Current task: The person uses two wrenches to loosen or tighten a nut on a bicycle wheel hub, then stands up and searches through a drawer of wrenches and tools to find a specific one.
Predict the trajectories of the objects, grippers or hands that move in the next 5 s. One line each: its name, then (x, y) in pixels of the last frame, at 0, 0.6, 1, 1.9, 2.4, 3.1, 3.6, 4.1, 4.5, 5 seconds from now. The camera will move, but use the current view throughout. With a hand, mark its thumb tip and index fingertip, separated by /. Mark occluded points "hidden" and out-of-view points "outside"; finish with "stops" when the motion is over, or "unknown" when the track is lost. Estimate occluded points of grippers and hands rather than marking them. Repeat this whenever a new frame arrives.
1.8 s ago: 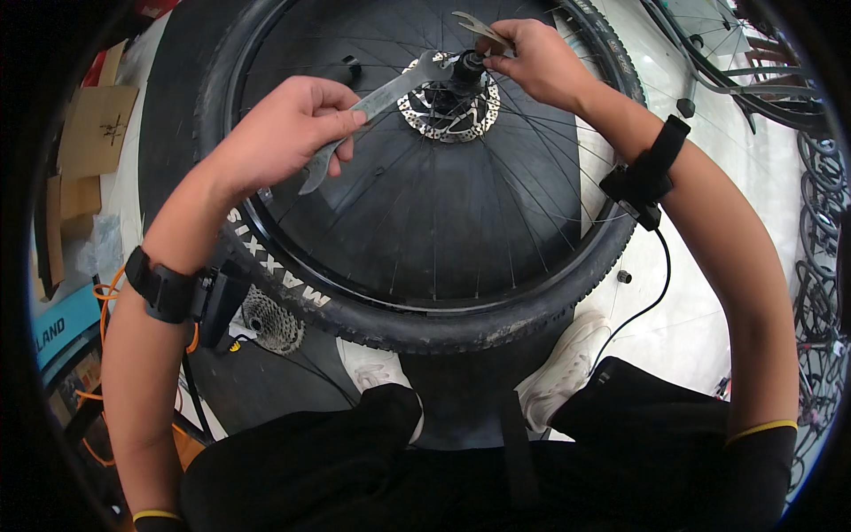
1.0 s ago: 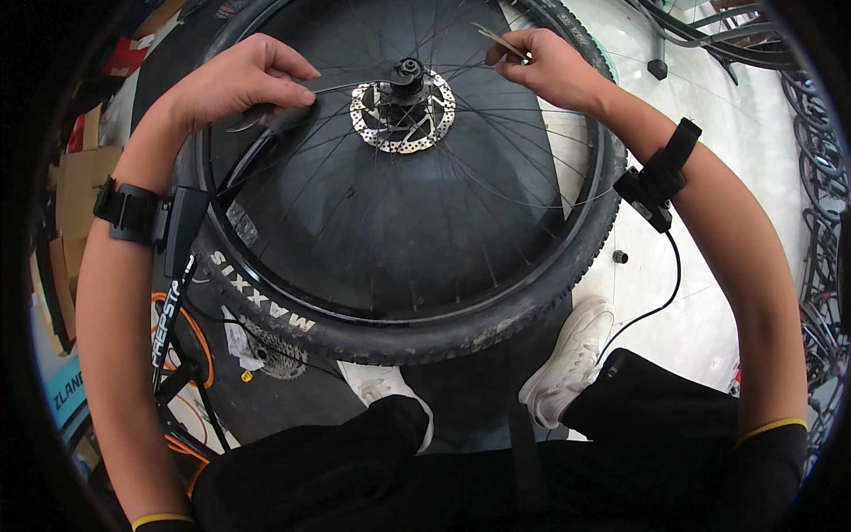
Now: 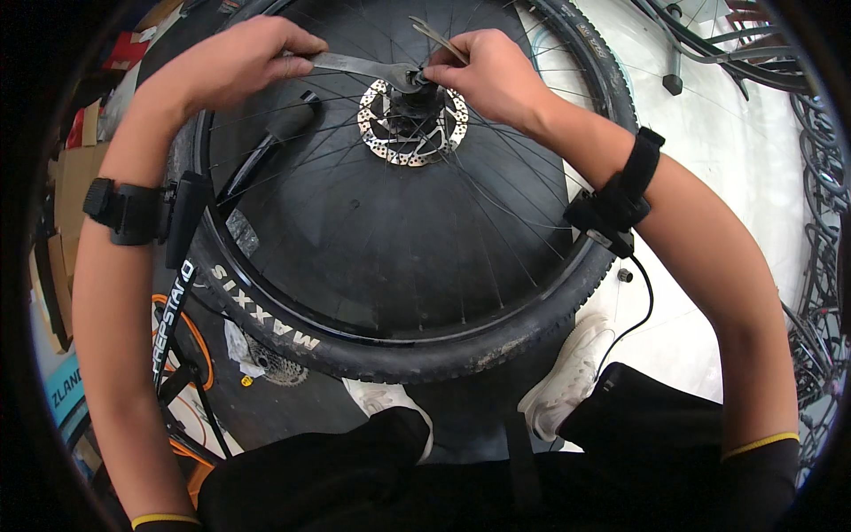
long grey double-ended wrench: (327, 61) (334, 83) (341, 107) (342, 112) (351, 126) (349, 122) (352, 130) (347, 140) (334, 128) (311, 106)
short silver cone wrench: (460, 55) (463, 55) (460, 53) (508, 81) (473, 99) (470, 93) (466, 92) (482, 90) (476, 66) (472, 86)
left hand: (302, 63)/(316, 45) (312, 93)/(307, 76) (322, 122)/(315, 107) (325, 132)/(323, 111) (343, 146)/(331, 131) (337, 144)/(327, 126) (347, 149)/(326, 151) (340, 161)/(324, 150) (319, 148)/(306, 127) (311, 133)/(298, 130)
right hand: (433, 75)/(439, 71) (435, 74)/(440, 70) (430, 73)/(435, 70) (492, 80)/(503, 84) (453, 98)/(463, 101) (453, 97)/(457, 94) (448, 97)/(458, 100) (464, 93)/(471, 84) (466, 65)/(461, 49) (456, 90)/(467, 87)

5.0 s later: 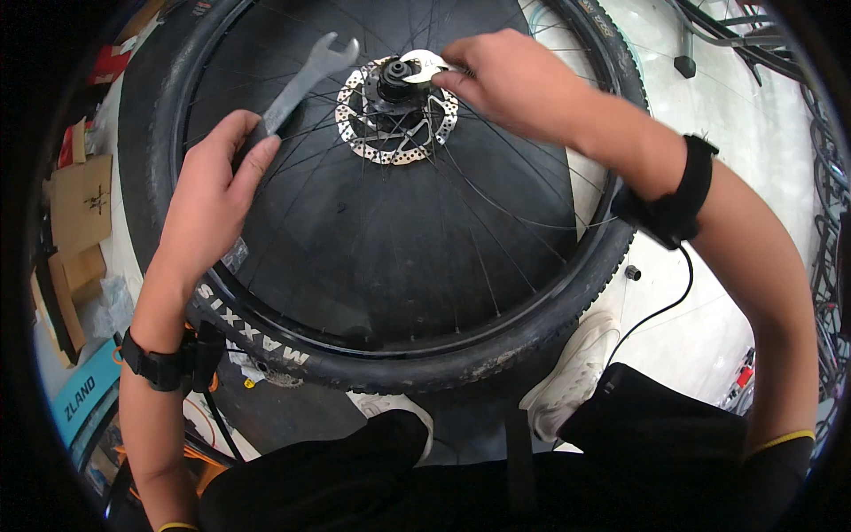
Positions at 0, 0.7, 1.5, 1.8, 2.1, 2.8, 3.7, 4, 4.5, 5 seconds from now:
long grey double-ended wrench: (277, 113) (368, 58) (376, 59) (380, 54) (372, 64) (377, 59) (380, 66) (390, 71) (391, 65) (306, 41)
short silver cone wrench: (460, 72) (459, 84) (473, 97) (478, 79) (471, 83) (456, 91) (452, 99) (452, 101) (450, 107) (454, 117)
left hand: (277, 144)/(266, 141) (386, 73)/(388, 59) (391, 80)/(396, 60) (392, 82)/(397, 64) (390, 86)/(391, 65) (373, 97)/(373, 75) (383, 97)/(383, 83) (378, 99)/(373, 82) (388, 97)/(381, 90) (294, 70)/(295, 55)
right hand: (440, 79)/(455, 73) (440, 84)/(469, 96) (434, 80)/(453, 113) (449, 69)/(467, 91) (456, 78)/(467, 89) (450, 84)/(458, 91) (448, 105)/(454, 119) (448, 100)/(457, 114) (435, 98)/(448, 119) (432, 90)/(445, 115)

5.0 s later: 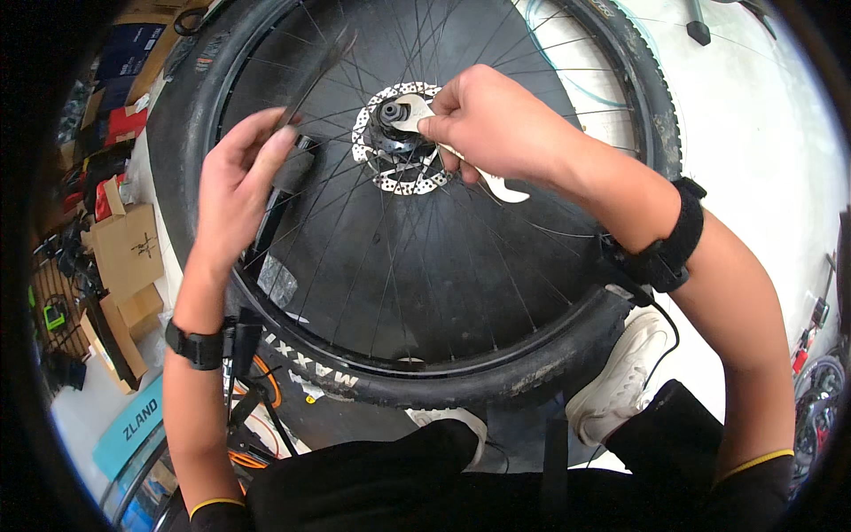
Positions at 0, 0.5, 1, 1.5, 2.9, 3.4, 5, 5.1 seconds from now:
long grey double-ended wrench: (295, 104) (302, 149) (320, 151) (317, 137) (332, 164) (284, 161) (297, 94) (299, 96)
short silver cone wrench: (455, 149) (461, 142) (468, 144) (468, 145) (457, 159) (506, 127) (487, 104) (487, 103)
left hand: (290, 136)/(290, 117) (296, 167)/(293, 139) (315, 168)/(306, 144) (306, 157)/(305, 128) (327, 184)/(320, 161) (280, 179)/(278, 160) (283, 115)/(292, 91) (283, 116)/(293, 92)
right hand: (427, 126)/(446, 147) (426, 124)/(448, 144) (424, 122)/(449, 143) (426, 124)/(444, 142) (423, 132)/(436, 155) (471, 112)/(487, 136) (455, 89)/(478, 106) (457, 89)/(482, 105)

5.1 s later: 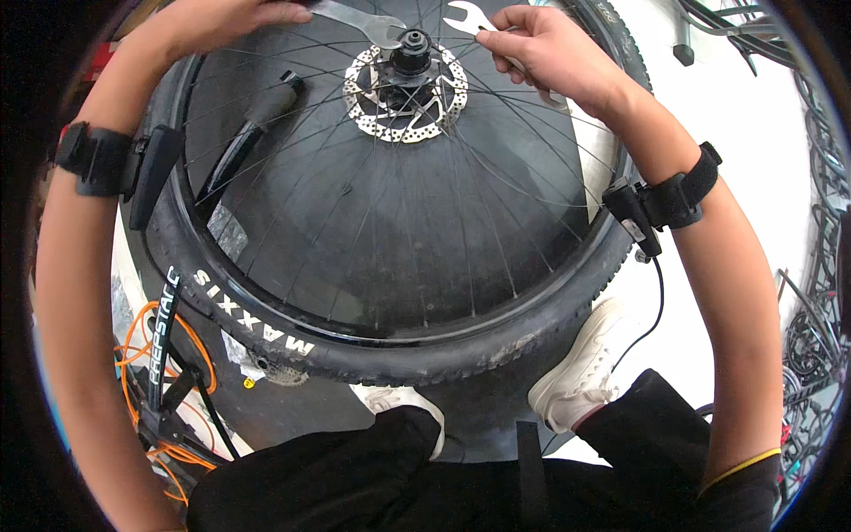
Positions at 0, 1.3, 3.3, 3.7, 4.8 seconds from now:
long grey double-ended wrench: (323, 8) outside outside outside outside
short silver cone wrench: (508, 55) (535, 68) hidden hidden hidden
left hand: (301, 22)/(315, 6) outside unknown
right hand: (483, 36)/(502, 56) (506, 57)/(508, 64) outside outside outside

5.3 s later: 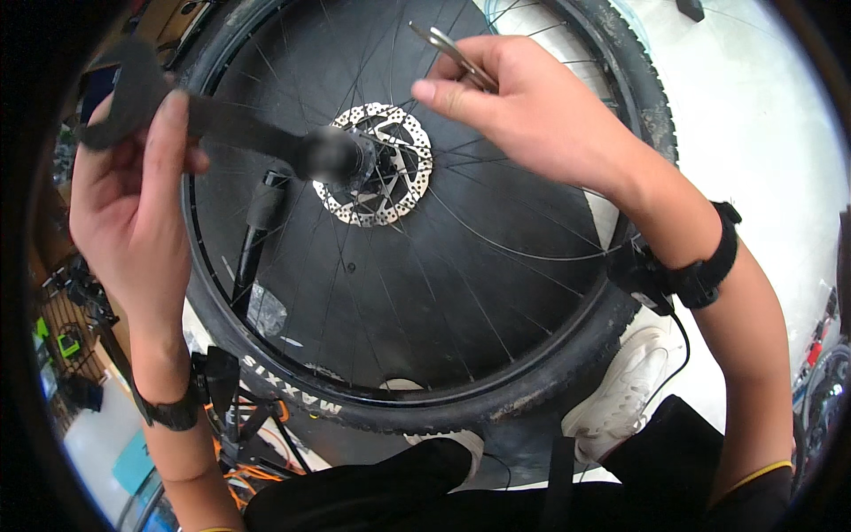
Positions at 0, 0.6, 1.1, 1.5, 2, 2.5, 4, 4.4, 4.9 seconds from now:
long grey double-ended wrench: (219, 122) (226, 118) (214, 130) (215, 126) (162, 205) (179, 251) (246, 229) (241, 207) (233, 180)
short silver cone wrench: (487, 82) (477, 113) (472, 111) (473, 118) (392, 157) (343, 249) (357, 87) (361, 87) (363, 89)
left hand: (181, 117)/(174, 81) (172, 91)/(166, 83) (159, 111)/(149, 95) (175, 113)/(175, 108) (125, 205)/(129, 183) (137, 251)/(139, 225) (218, 257)/(228, 243) (205, 235)/(214, 224) (193, 208)/(196, 205)
right hand: (424, 95)/(447, 101) (434, 131)/(447, 136) (429, 133)/(445, 137) (417, 141)/(442, 153) (316, 194)/(347, 198) (303, 304)/(313, 281) (339, 130)/(345, 117) (340, 137)/(336, 127) (339, 136)/(341, 128)

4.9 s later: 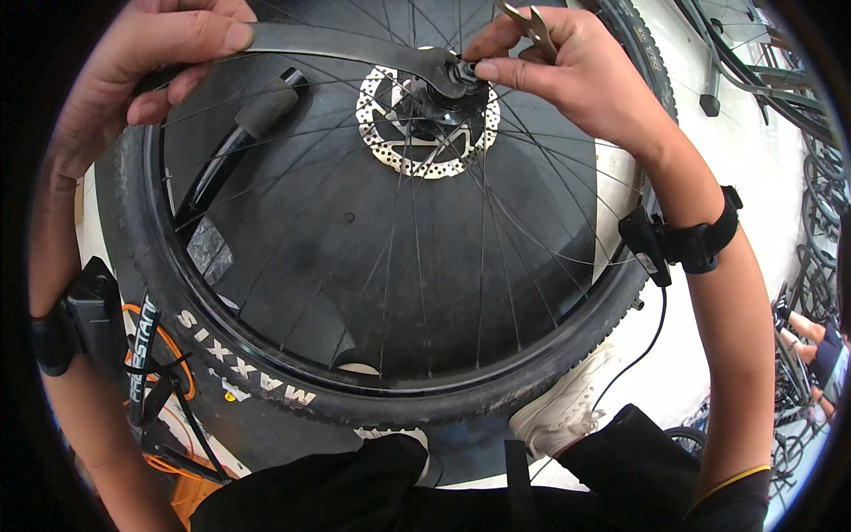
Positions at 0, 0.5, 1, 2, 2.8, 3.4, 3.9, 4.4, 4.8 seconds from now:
long grey double-ended wrench: (308, 41) (320, 106) (313, 127) (316, 135) (308, 122) (322, 130) (320, 129) (304, 92) (298, 82)
short silver cone wrench: (547, 48) (560, 57) (558, 66) (562, 64) (558, 64) (546, 52) (538, 49) (533, 40) (516, 31)
left hand: (237, 44)/(224, 53) (257, 126)/(240, 112) (238, 165)/(217, 140) (219, 168)/(202, 131) (222, 157)/(202, 114) (233, 148)/(221, 123) (237, 145)/(231, 135) (227, 79)/(192, 114) (241, 88)/(227, 107)
right hand: (488, 68)/(482, 62) (495, 82)/(500, 80) (490, 87)/(495, 80) (493, 92)/(501, 85) (489, 88)/(497, 82) (485, 81)/(497, 82) (478, 80)/(490, 83) (478, 79)/(488, 86) (465, 71)/(483, 71)

